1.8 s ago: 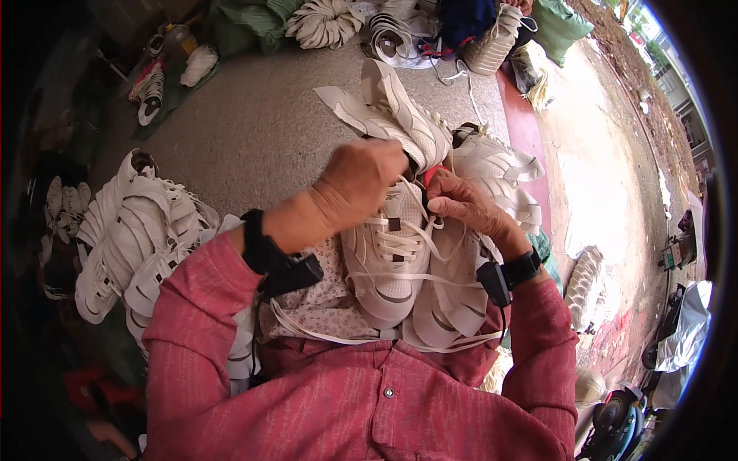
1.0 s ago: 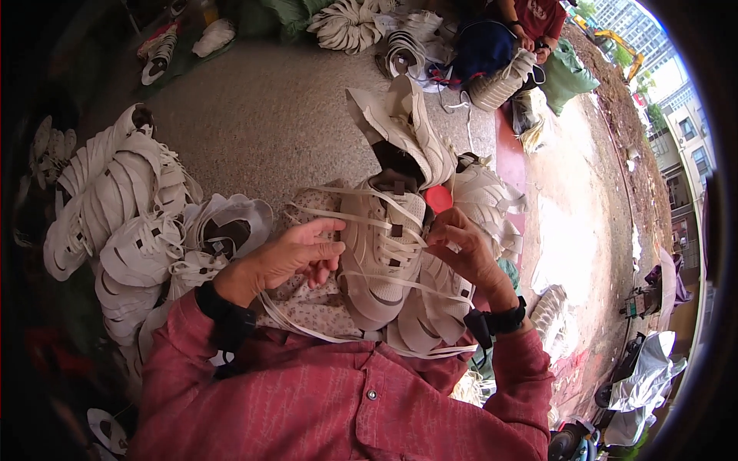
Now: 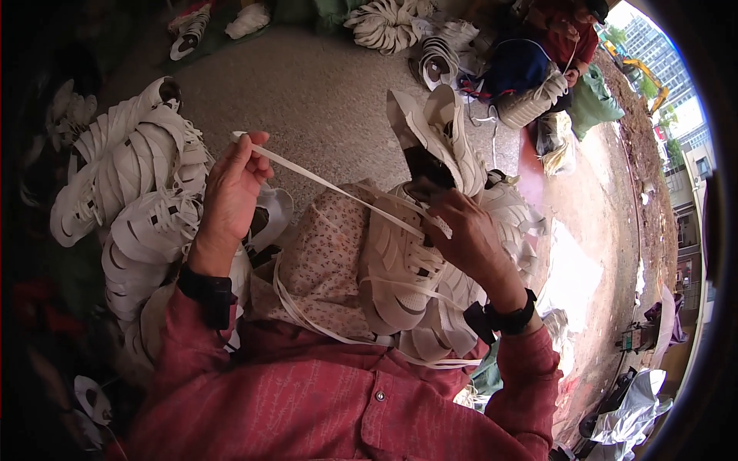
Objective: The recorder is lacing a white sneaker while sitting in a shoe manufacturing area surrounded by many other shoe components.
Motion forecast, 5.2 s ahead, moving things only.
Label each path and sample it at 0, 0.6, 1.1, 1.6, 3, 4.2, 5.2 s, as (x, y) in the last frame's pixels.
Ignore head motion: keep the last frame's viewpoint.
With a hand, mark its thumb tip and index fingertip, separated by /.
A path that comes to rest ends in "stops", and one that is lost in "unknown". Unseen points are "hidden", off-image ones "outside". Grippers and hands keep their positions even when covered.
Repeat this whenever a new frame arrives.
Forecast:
white shoelace: (409, 230) (422, 238) (409, 242) (409, 248) (429, 248) (433, 241) (423, 238)
left hand: (242, 138)/(258, 135) (239, 120)/(264, 127) (395, 223)/(391, 222) (401, 235)/(393, 236) (408, 246)/(407, 226) (428, 211)/(433, 204) (436, 210)/(437, 210)
right hand: (430, 225)/(435, 214) (558, 254)/(571, 247) (426, 233)/(418, 243) (412, 237)/(415, 247) (459, 205)/(458, 207) (512, 239)/(507, 250) (464, 203)/(459, 206)

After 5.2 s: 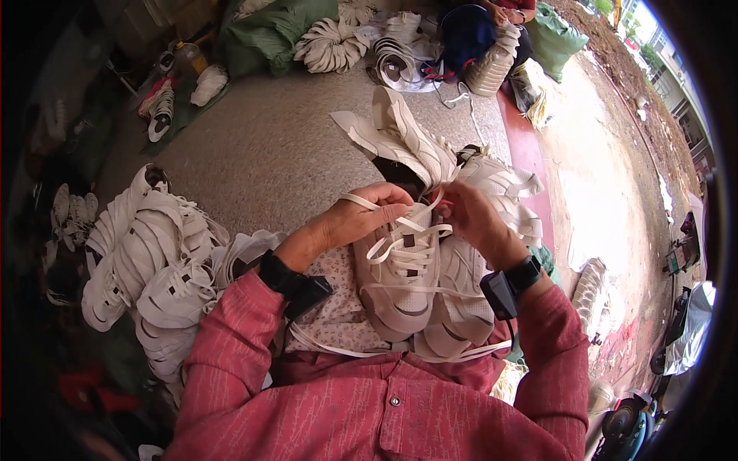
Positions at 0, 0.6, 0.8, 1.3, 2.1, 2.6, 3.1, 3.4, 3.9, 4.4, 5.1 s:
left hand: (406, 209)/(410, 208) (287, 190)/(301, 187) (274, 190)/(294, 187) (358, 219)/(367, 236) (370, 226)/(365, 243) (380, 225)/(372, 243) (383, 239)/(381, 222) (382, 239)/(378, 219) (385, 245)/(380, 226) (395, 233)/(375, 231) (422, 225)/(422, 219)
right hand: (442, 190)/(437, 195) (510, 195)/(497, 193) (521, 193)/(508, 190) (445, 227)/(446, 241) (443, 218)/(447, 227) (443, 217)/(440, 213) (439, 225)/(436, 213) (399, 226)/(395, 219) (444, 168)/(444, 166) (461, 190)/(462, 187) (440, 227)/(437, 237)

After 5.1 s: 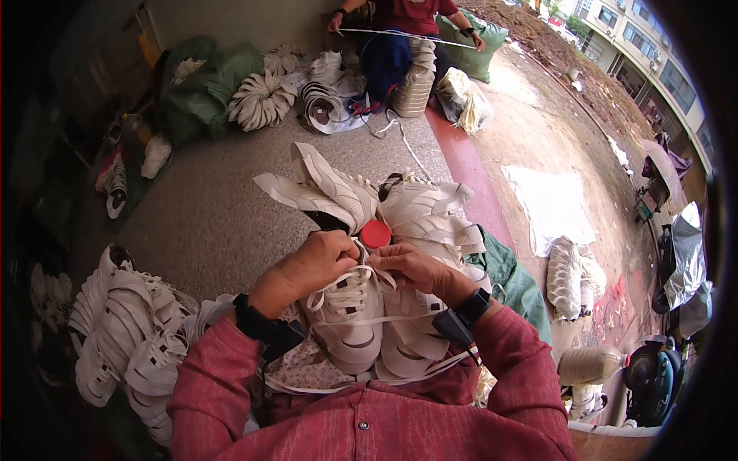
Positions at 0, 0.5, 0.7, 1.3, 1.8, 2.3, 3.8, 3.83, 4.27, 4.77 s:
white sneaker upper: (346, 305) (345, 306) (345, 311) (337, 306) (334, 308) (339, 302) (329, 248) (330, 245) (320, 250) (319, 207)
white shoelace: (349, 280) (348, 284) (348, 287) (329, 276) (330, 274) (330, 274) (293, 234) (292, 233) (283, 232) hidden
white sneaker upper: hidden hidden hidden hidden hidden hidden (349, 320) (348, 321) (340, 315) (335, 300)
white shoelace: (381, 319) (381, 319) (381, 319) (381, 319) (369, 315) (378, 392) hidden hidden hidden (374, 325)
left hand: (355, 262)/(354, 257) (354, 261)/(352, 258) (353, 256)/(350, 252) (274, 248)/(276, 246) (300, 308)/(294, 262) (325, 348)/(329, 311) (321, 276)/(329, 253) (320, 270)/(327, 247) (298, 258)/(299, 255) (296, 208)/(294, 204)
right hand: (374, 260)/(373, 269) (369, 259)/(373, 272) (379, 241)/(381, 255) (369, 265)/(357, 245) (379, 292)/(390, 290) (403, 389)/(403, 387) (331, 283)/(357, 266) (330, 284)/(358, 267) (338, 286)/(352, 260) (368, 286)/(369, 285)

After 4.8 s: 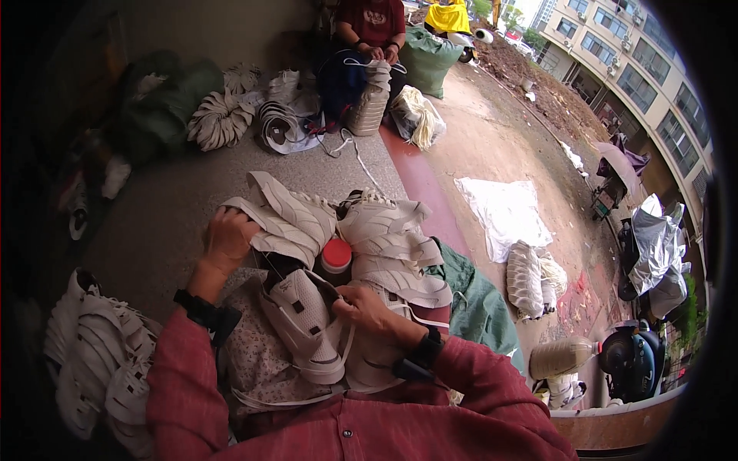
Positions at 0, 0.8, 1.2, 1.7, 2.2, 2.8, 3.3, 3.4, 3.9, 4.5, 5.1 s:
white sneaker upper: (280, 230) (267, 249) (260, 249) (256, 253) (256, 253) (276, 303) (279, 252) (278, 255) (285, 249) (281, 220) (261, 248)
white shoelace: hidden hidden hidden hidden (270, 286) (267, 283) (265, 242) (265, 243) hidden hidden hidden
white sneaker upper: (303, 320) (306, 314) (304, 321) (309, 343) (309, 343) (315, 345) (306, 322) (303, 325) (308, 323) (310, 333) (305, 329)
white shoelace: (346, 340) (351, 355) (348, 363) (348, 363) hidden hidden hidden hidden hidden hidden hidden
left hand: (258, 232)/(256, 228) (267, 297)/(260, 293) (271, 268)/(279, 261) (293, 270)/(307, 269) (313, 358)/(326, 349) (245, 338)/(245, 330) (253, 235)/(245, 207) (256, 238)/(249, 206) (267, 279)/(265, 269) (246, 226)/(247, 226) (266, 287)/(252, 279)
right hand: (334, 304)/(334, 303) (335, 287)/(344, 298) (325, 284)/(325, 279) (333, 320)/(312, 315) (360, 403)/(335, 389) (319, 312)/(333, 300) (299, 281)/(301, 270) (299, 284)/(300, 272) (303, 291)/(307, 287) (313, 295)/(309, 289) (306, 292)/(307, 283)

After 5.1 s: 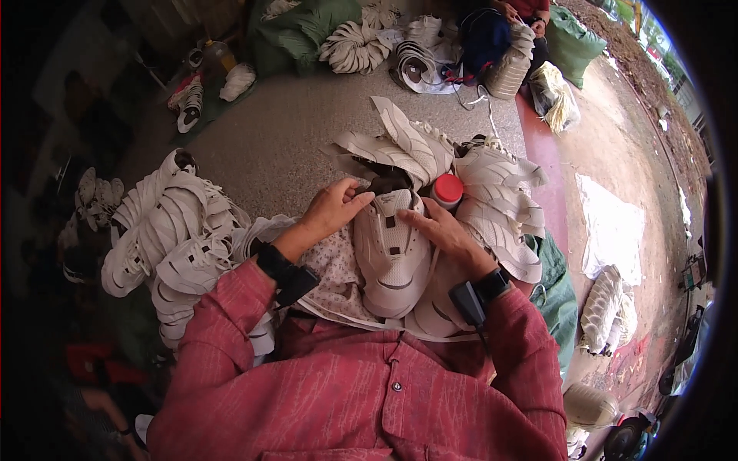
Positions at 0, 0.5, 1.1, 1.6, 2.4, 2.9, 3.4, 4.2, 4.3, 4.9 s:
white sneaker upper: (392, 248) (388, 254) (394, 253) (397, 254) (381, 266) stops
white shoelace: hidden hidden hidden hidden (439, 309) (474, 342) (357, 300) (387, 318) (389, 323) (394, 338)
left hand: (370, 194)/(359, 184) (414, 196)/(407, 178) (394, 191)/(389, 194) (407, 202)/(395, 205) (435, 283)/(440, 239) (208, 253)/(229, 261) (373, 292)/(387, 279) (153, 238)/(157, 230) (147, 241)/(152, 231) (190, 182)/(199, 186)
right hand: (407, 211)/(412, 206) (400, 219)/(422, 215) (407, 207)/(421, 188) (416, 197)/(421, 201) (455, 226)/(443, 238) (445, 340)/(444, 339) (373, 301)/(385, 296) (634, 307)/(633, 306) (631, 307)/(630, 301) (624, 249)/(626, 239)

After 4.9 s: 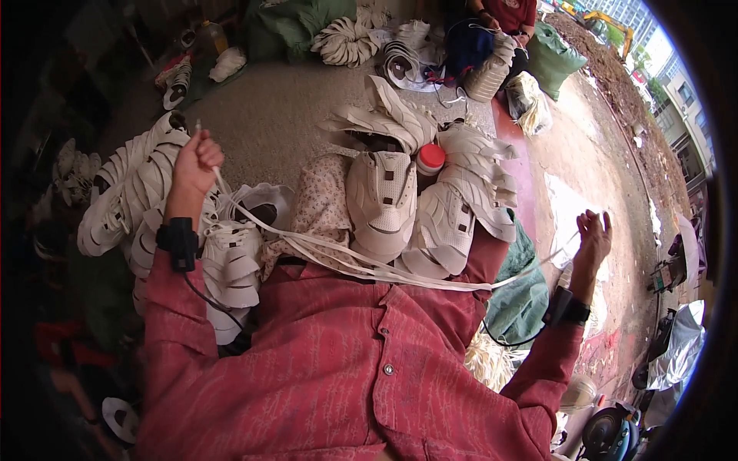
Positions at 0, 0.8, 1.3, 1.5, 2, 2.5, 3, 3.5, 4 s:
white shoelace: (392, 272) (377, 264) (377, 264) (377, 263) (376, 263) (381, 198) (379, 199) (377, 199) (387, 199)
left hand: (197, 131)/(206, 134) (389, 204)/(389, 200) (388, 204)/(387, 200) (388, 205)/(388, 200) (385, 205)/(386, 198) (325, 181)/(322, 175) (185, 169)/(196, 163) (151, 173)/(158, 162) (98, 204)/(97, 194)
right hand: (596, 221)/(598, 215) (408, 211)/(408, 208) (405, 210)/(402, 209) (404, 208)/(402, 205) (402, 201)/(403, 197) (431, 210)/(432, 198) (506, 259)/(508, 259) (627, 303)/(630, 286) (601, 302)/(600, 293)

